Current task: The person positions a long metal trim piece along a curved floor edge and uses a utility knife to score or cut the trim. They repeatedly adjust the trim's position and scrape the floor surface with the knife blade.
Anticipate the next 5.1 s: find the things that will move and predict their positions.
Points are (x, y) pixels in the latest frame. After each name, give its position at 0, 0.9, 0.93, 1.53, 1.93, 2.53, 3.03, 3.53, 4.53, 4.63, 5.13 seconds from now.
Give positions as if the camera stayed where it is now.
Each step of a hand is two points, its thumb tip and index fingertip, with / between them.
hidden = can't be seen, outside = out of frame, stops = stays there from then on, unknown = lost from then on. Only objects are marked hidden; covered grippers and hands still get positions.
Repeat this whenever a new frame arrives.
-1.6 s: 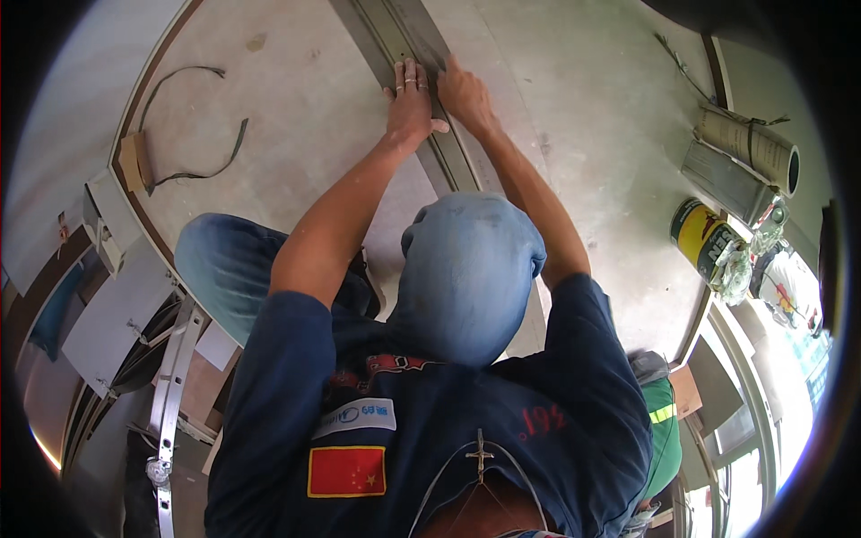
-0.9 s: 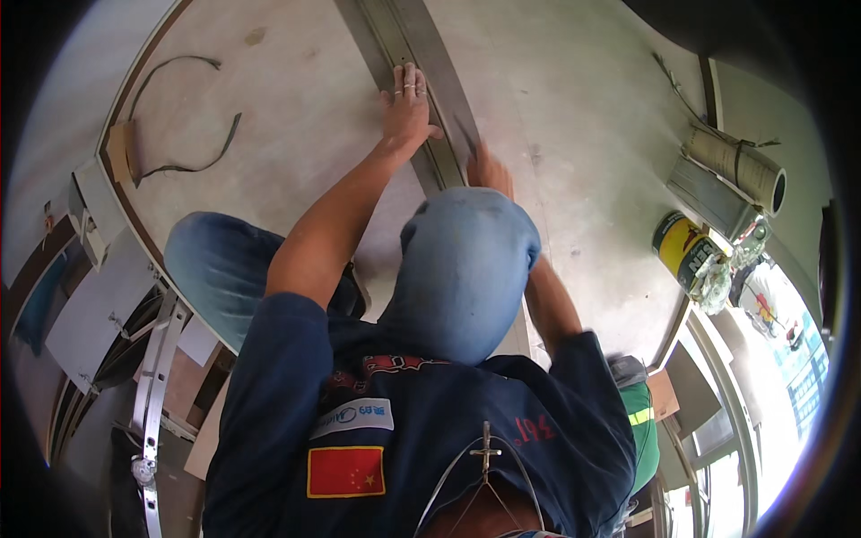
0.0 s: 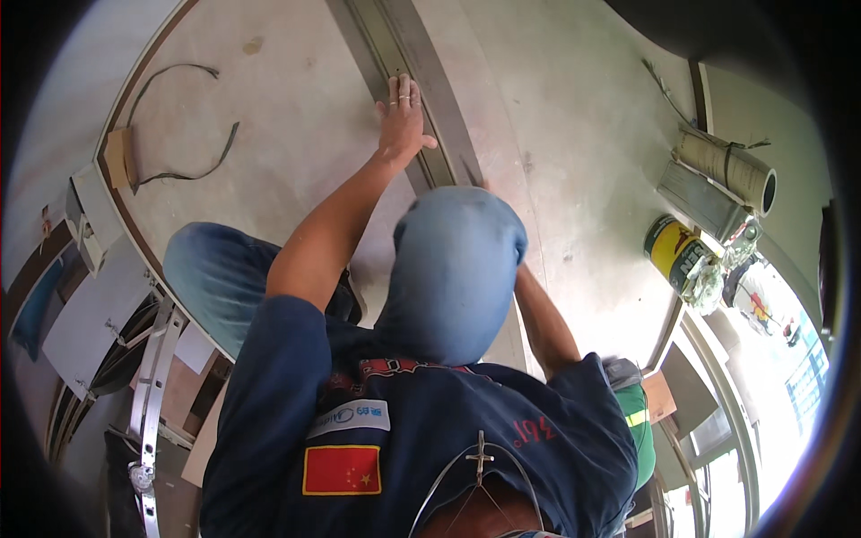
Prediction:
utility scoring knife: (478, 180) (475, 152) (471, 131) (449, 51) (454, 50) (441, 118) (474, 230) (432, 105) (460, 190) (461, 177) (463, 111)
long gray laminate strip: (463, 148) (463, 148) (463, 148) (462, 159) (474, 166) (485, 192) (485, 192) (485, 192) (485, 192) (485, 192) (470, 201)
right hand: (466, 192)/(475, 180) (473, 177)/(480, 165) (470, 149)/(476, 138) (433, 66)/(440, 67) (442, 65)/(442, 70) (444, 129)/(451, 123) (475, 236)/(480, 228) (437, 119)/(443, 113) (465, 199)/(468, 191) (478, 233)/(482, 225) (459, 126)/(467, 117)

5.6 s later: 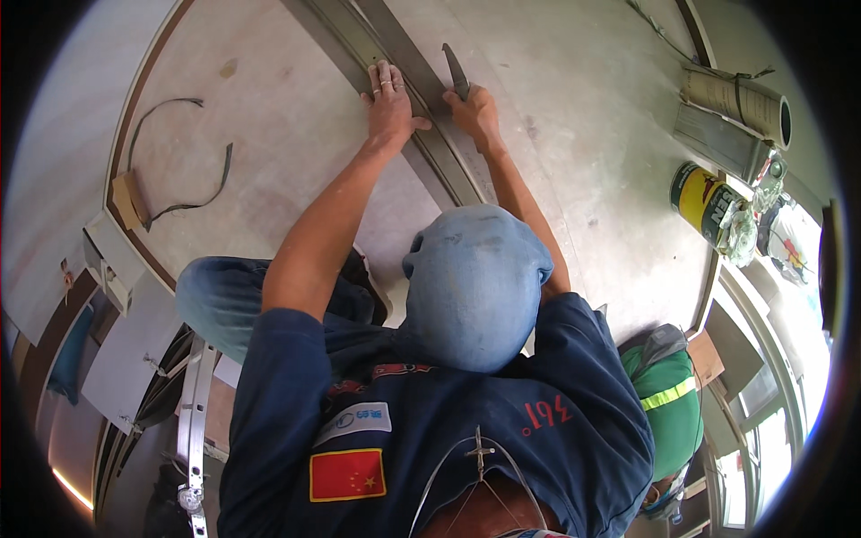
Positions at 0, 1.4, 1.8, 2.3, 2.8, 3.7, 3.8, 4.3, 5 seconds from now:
long metal straightedge: (416, 121) (416, 121) (426, 136) (401, 111) (420, 83) (403, 95) (401, 91) (402, 74) (406, 71)
utility scoring knife: (457, 77) (511, 254) (527, 274) (535, 322) (474, 377) (490, 357) stops
long gray laminate strip: (436, 191) (436, 191) (436, 191) (436, 191) (436, 191) (492, 267) (495, 265) (497, 257) (477, 204)
long gray laminate strip: (451, 114) (520, 257) stops
left hand: (428, 124)/(392, 69) (409, 105)/(376, 51) (403, 100)/(375, 52) (398, 92)/(377, 58) (404, 69)/(374, 32) (404, 82)/(367, 48) (391, 76)/(352, 55) (383, 73)/(358, 45) (383, 77)/(358, 62)
right hand: (448, 93)/(455, 97) (481, 232)/(487, 227) (500, 249)/(511, 244) (506, 286)/(519, 286) (455, 335)/(464, 341) (525, 328)/(522, 325) (531, 332)/(526, 331) (532, 319)/(524, 320) (483, 225)/(510, 206)

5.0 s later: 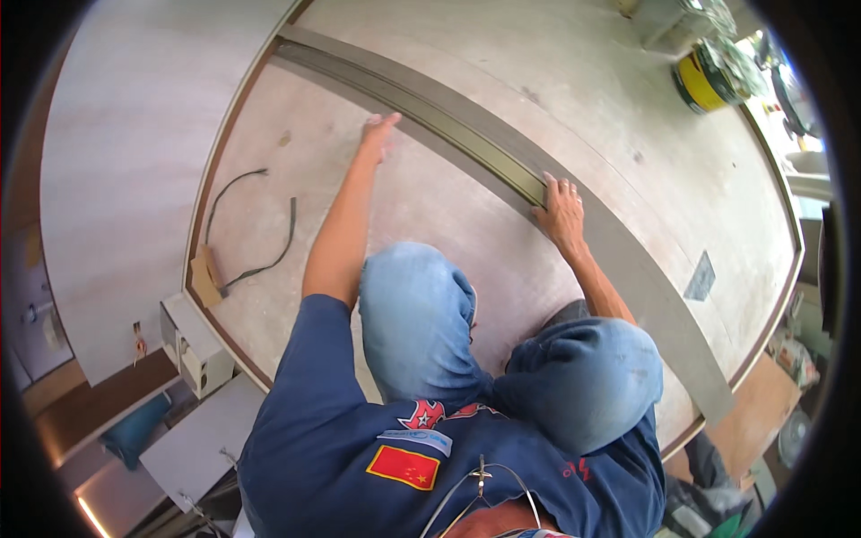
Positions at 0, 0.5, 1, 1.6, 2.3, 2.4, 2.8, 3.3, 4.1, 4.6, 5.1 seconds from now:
long metal straightedge: (417, 110) (397, 132) (485, 140) (495, 138) (467, 158) (480, 162) (472, 160) (548, 134) (461, 198) (474, 181) (471, 158)
long gray laminate strip: (525, 202) (525, 202) (481, 168) (478, 150) (501, 172) (513, 179) (506, 163) (457, 104) (506, 167) (501, 156) (501, 151)
left hand: (398, 115)/(379, 118) (353, 122)/(357, 128) (365, 102)/(360, 110) (364, 85)/(356, 86) (339, 89)/(335, 89) (347, 90)/(343, 90) (339, 78)/(327, 77) (295, 64)/(278, 61) (350, 90)/(350, 87) stops
right hand: (537, 210)/(549, 174) (519, 229)/(525, 218) (592, 283)/(602, 287) (588, 287)/(593, 294) (591, 282)/(598, 293) (597, 285)/(604, 297) (607, 308)/(612, 320) (623, 299)/(623, 312) (602, 327)/(606, 337) (614, 305)/(620, 317) (622, 272)/(630, 271)

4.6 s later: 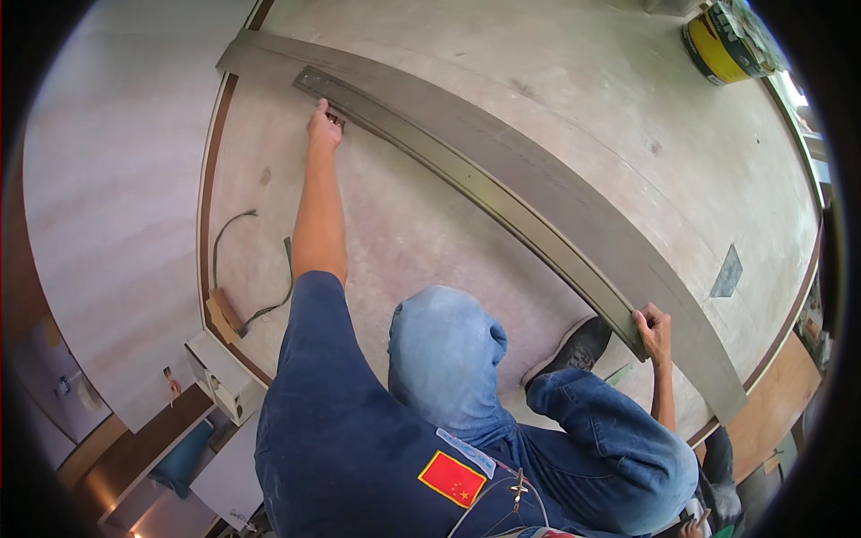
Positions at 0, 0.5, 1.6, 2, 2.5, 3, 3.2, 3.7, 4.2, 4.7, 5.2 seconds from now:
long metal straightedge: (478, 186) (471, 162) (418, 113) (481, 151) (507, 171) (498, 172) (497, 181) (532, 212) (526, 211) (540, 219) (542, 219)
long gray laminate strip: (504, 159) (503, 152) (435, 143) (482, 177) (542, 222) (505, 200) (507, 209) (572, 258) stops
left hand: (321, 101)/(324, 100) (319, 103)/(321, 104) (332, 104)/(325, 107) (325, 105)/(322, 108) (319, 97)/(319, 97) (325, 102)/(326, 105) (321, 102)/(305, 103) (352, 98)/(331, 92) (344, 103)/(326, 98) (331, 101)/(321, 90) (338, 101)/(325, 90)
right hand: (636, 313)/(643, 323) (644, 278)/(653, 275) (385, 75)/(399, 66) (465, 163)/(473, 126) (498, 185)/(499, 170) (534, 221)/(547, 187) (542, 232)/(553, 197) (587, 268)/(598, 234) (687, 352)/(702, 343) (682, 337)/(684, 341) (682, 338)/(685, 341)

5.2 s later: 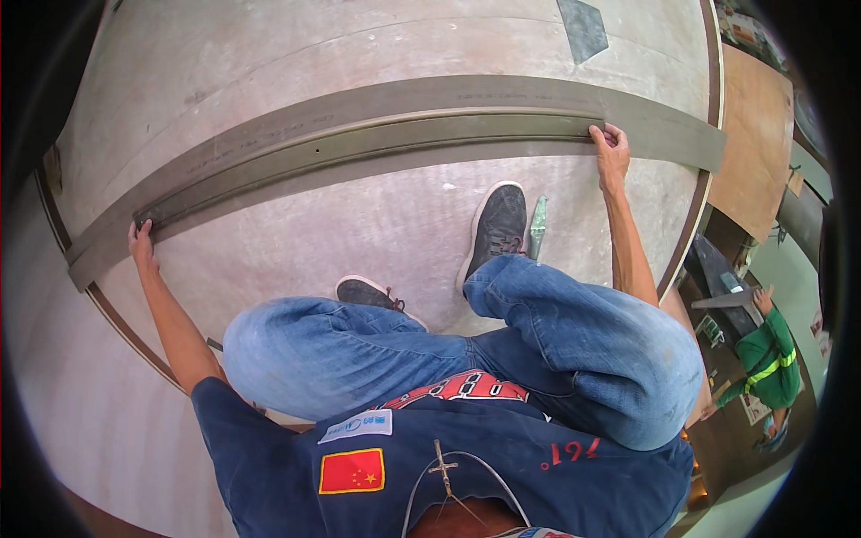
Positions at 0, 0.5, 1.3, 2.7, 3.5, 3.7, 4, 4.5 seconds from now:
long metal straightedge: (343, 144) (341, 144) (340, 146) (342, 143) (341, 133) (339, 135) (333, 159) (333, 159)
utility scoring knife: (538, 227) (538, 227) (538, 227) (538, 227) (538, 227) (538, 227) (544, 219) (530, 186)
left hand: (147, 221)/(137, 220) (147, 220)/(134, 221) (153, 223)/(138, 223) (149, 220)/(135, 221) (144, 217)/(127, 224) (149, 199)/(133, 206) (153, 151)/(133, 151) (159, 119)/(145, 117)
right hand: (592, 126)/(602, 125) (592, 124)/(603, 123) (594, 122)/(605, 121) (592, 123)/(602, 122) (553, 216)/(573, 205) (533, 238)/(549, 231) (544, 217)/(557, 213) (543, 173)/(552, 172)

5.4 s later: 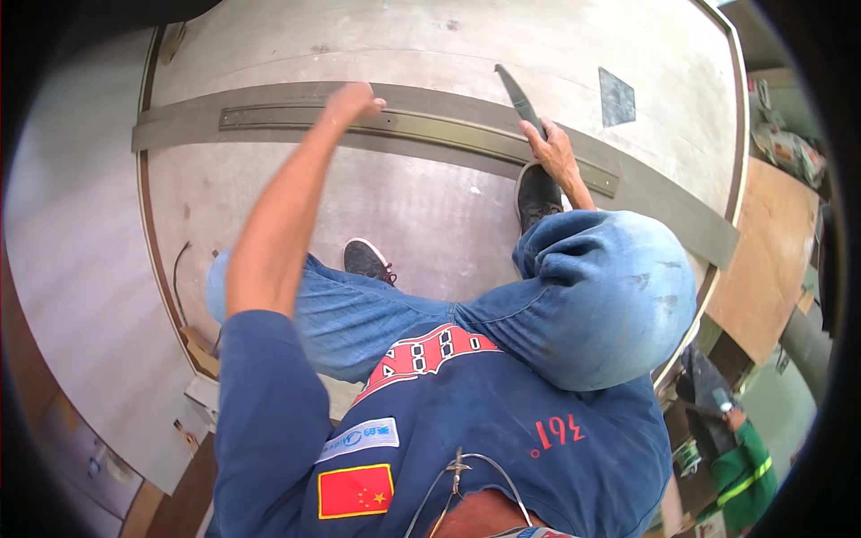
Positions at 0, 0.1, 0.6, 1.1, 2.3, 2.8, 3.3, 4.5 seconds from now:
long metal straightedge: (410, 125) (431, 121) (410, 125) (420, 130) (411, 120) (413, 125) (408, 115) (390, 122)
utility scoring knife: (522, 105) (516, 100) (384, 96) (334, 96) (360, 88) (374, 98) (432, 86) (349, 86)
left hand: (380, 105)/(361, 98) (401, 109)/(373, 96) (418, 131)/(368, 118) (436, 135)/(368, 114) (450, 132)/(374, 113) (451, 131)/(376, 116) stops
right hand: (522, 124)/(528, 127) (514, 119)/(523, 121) (395, 107)/(402, 101) (348, 102)/(355, 94) (379, 99)/(386, 90) (410, 112)/(408, 99) (460, 107)/(463, 95) (377, 100)/(379, 88)

